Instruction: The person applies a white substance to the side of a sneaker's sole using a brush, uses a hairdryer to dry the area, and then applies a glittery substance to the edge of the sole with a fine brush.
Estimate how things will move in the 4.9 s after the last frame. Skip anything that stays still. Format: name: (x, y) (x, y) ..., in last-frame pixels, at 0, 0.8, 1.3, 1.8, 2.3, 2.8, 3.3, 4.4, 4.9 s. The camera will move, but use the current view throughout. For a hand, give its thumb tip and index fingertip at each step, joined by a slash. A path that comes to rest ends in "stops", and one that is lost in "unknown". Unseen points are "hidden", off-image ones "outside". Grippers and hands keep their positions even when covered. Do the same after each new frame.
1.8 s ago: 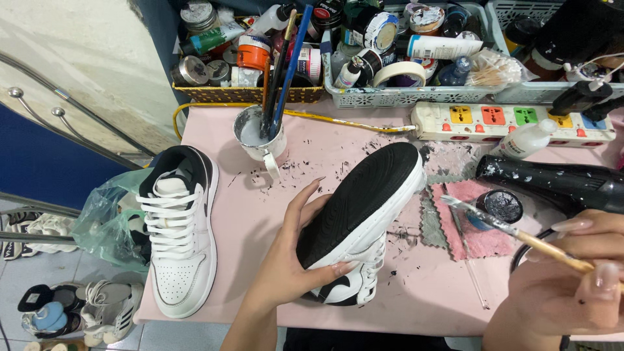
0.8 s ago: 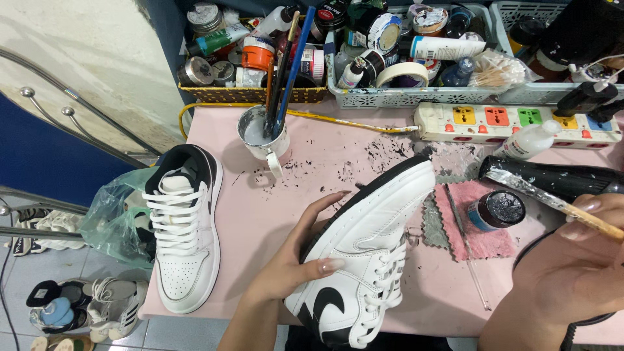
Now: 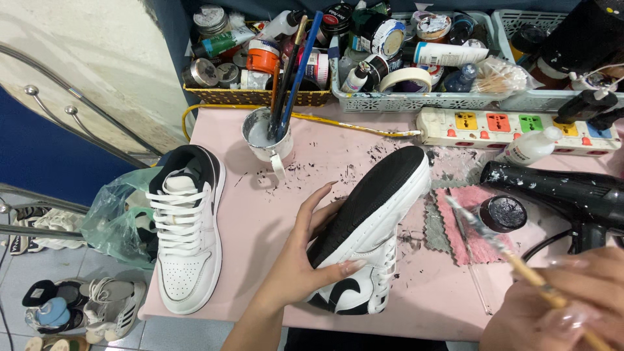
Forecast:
wooden paintbrush with blue end: (541, 285) (471, 299) (484, 290) (459, 304) (478, 292) (473, 296) (505, 292) (534, 274) (515, 280)
right hand: (554, 290)/(545, 280) (466, 287)/(481, 288) (477, 277)/(510, 291) (466, 301)/(478, 300) (484, 293)/(507, 300) (472, 301)/(487, 306) (492, 273)/(519, 271) (534, 259)/(560, 264) (508, 265)/(545, 280)

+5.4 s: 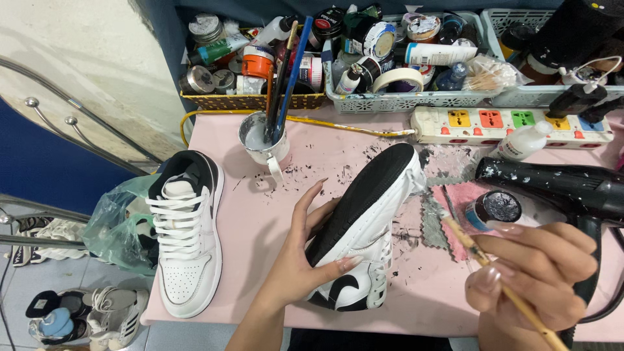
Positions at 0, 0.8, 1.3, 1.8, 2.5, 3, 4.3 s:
white and black sneaker: (360, 229) (360, 230) (360, 229) (358, 228) (358, 229) (353, 227) (347, 247)
wooden paintbrush with blue end: (497, 275) (491, 280) (475, 290) (498, 289) (468, 294) (540, 269) (457, 294)
left hand: (354, 264)/(318, 186) (354, 265)/(318, 185) (353, 264)/(316, 184) (351, 260)/(315, 184) (352, 256)/(315, 183) (348, 248)/(312, 181) (354, 257)/(316, 186)
right hand: (479, 257)/(510, 267) (476, 261)/(513, 273) (460, 272)/(490, 283) (488, 265)/(524, 281) (446, 264)/(465, 282) (510, 230)/(528, 236) (566, 257)/(608, 256)

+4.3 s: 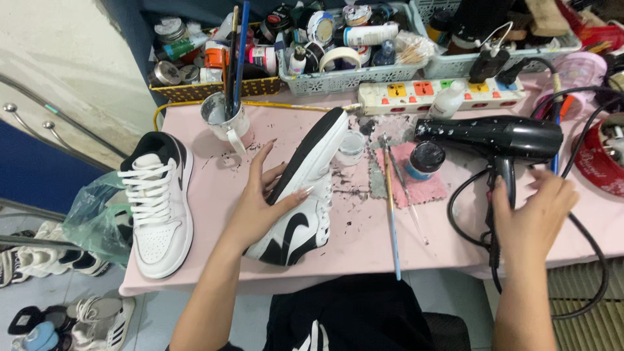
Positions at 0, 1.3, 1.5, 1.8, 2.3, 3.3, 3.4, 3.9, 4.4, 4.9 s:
white and black sneaker: (300, 193) (305, 194) (307, 197) (312, 199) (311, 198) stops
black hair dryer: (499, 144) (502, 147) (511, 142) (534, 130) (513, 143) (510, 143) (510, 148) (516, 145) (513, 154) (516, 132)
left hand: (305, 198)/(270, 145) (316, 196)/(281, 142) (319, 197)/(285, 145) (325, 194)/(289, 145) (327, 191)/(288, 143) (326, 191)/(287, 142) stops
right hand: (486, 189)/(517, 183) (494, 192)/(500, 189) (498, 184)/(505, 190) (509, 190)/(528, 190) (500, 195)/(524, 185) (497, 190)/(519, 183) (493, 192)/(512, 186) (498, 188)/(519, 180) (489, 191)/(516, 183) (498, 178)/(523, 172)

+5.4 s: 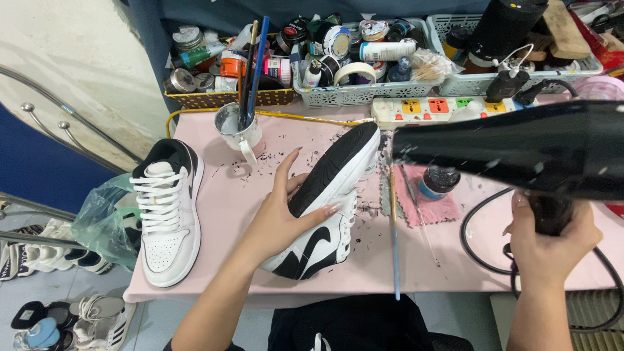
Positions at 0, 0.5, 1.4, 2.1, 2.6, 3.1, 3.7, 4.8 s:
white and black sneaker: (320, 206) (333, 216) (337, 212) (359, 160) (355, 161) (362, 156) (367, 142) (381, 140)
black hair dryer: (536, 154) (550, 149) (510, 168) (513, 163) stops
left hand: (332, 212)/(295, 150) (331, 223)/(311, 157) (333, 224)/(315, 155) (326, 170)/(328, 157) (299, 190)/(324, 160) (267, 208)/(328, 162) (235, 200)/(328, 169) (269, 189)/(312, 179)
right hand: (520, 197)/(537, 200) (531, 196)/(534, 210) (504, 204)/(525, 203) (446, 224)/(450, 163) (416, 208)/(415, 177) (440, 185)/(424, 148) (460, 149)/(428, 114) (471, 103)/(444, 87)

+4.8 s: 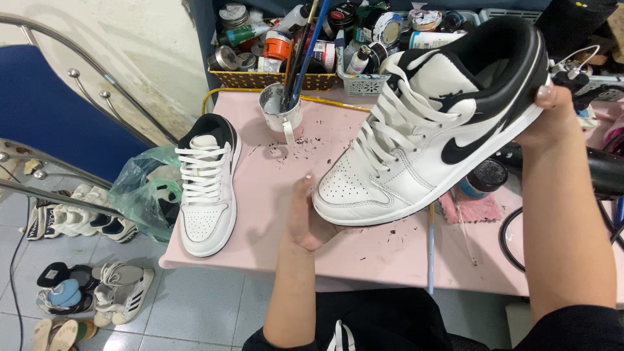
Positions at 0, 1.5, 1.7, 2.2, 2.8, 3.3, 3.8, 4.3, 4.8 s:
white and black sneaker: (429, 132) (354, 125) (346, 116) (356, 100) (353, 110) (348, 113) (364, 119) (365, 122) (380, 102)
thin silver paintbrush: (463, 224) (463, 224) (463, 224) (464, 202) (526, 183) (595, 155) (593, 168) (577, 165) (559, 148)
left hand: (310, 173)/(352, 167) (323, 137)/(378, 138) (310, 122)/(345, 111) (319, 110)/(350, 96) (317, 114)/(350, 106) (311, 117)/(329, 106) (331, 115)/(360, 110) (334, 117)/(366, 117) (340, 90)/(379, 93)
right hand: (531, 100)/(501, 82) (446, 24)/(421, 29) (494, 76)/(494, 64) (457, 219)/(469, 216) (516, 212)/(510, 195) (590, 188)/(595, 177) (567, 175)/(567, 183) (541, 172)/(547, 177) (594, 179)/(570, 175)

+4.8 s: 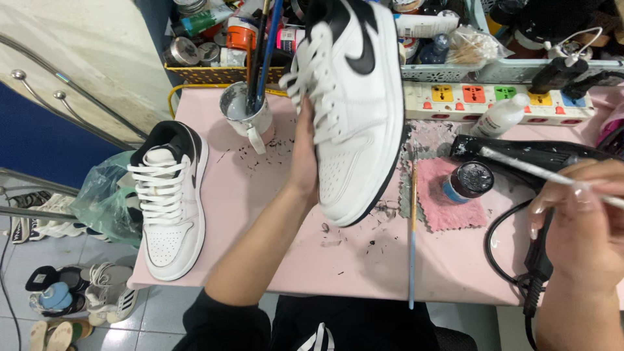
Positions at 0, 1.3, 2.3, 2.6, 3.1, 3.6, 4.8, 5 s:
white and black sneaker: (353, 109) (324, 64) (327, 66) (327, 65) (326, 65) (328, 65) stops
thin silver paintbrush: (558, 178) (458, 218) (452, 221) (454, 224) (449, 224) (448, 225) (456, 223) (466, 210)
left hand: (304, 100)/(353, 96) (250, 51)/(303, 36) (250, 52)/(306, 34) (247, 53)/(301, 36) (247, 51)/(303, 34) (250, 53)/(304, 37) (249, 54)/(303, 36) (254, 57)/(303, 41)
right hand: (599, 199)/(570, 190) (488, 221)/(489, 218) (471, 209)/(472, 234) (486, 223)/(484, 241) (471, 232)/(496, 220) (464, 218)/(480, 239) (479, 212)/(474, 229) (501, 207)/(489, 235)

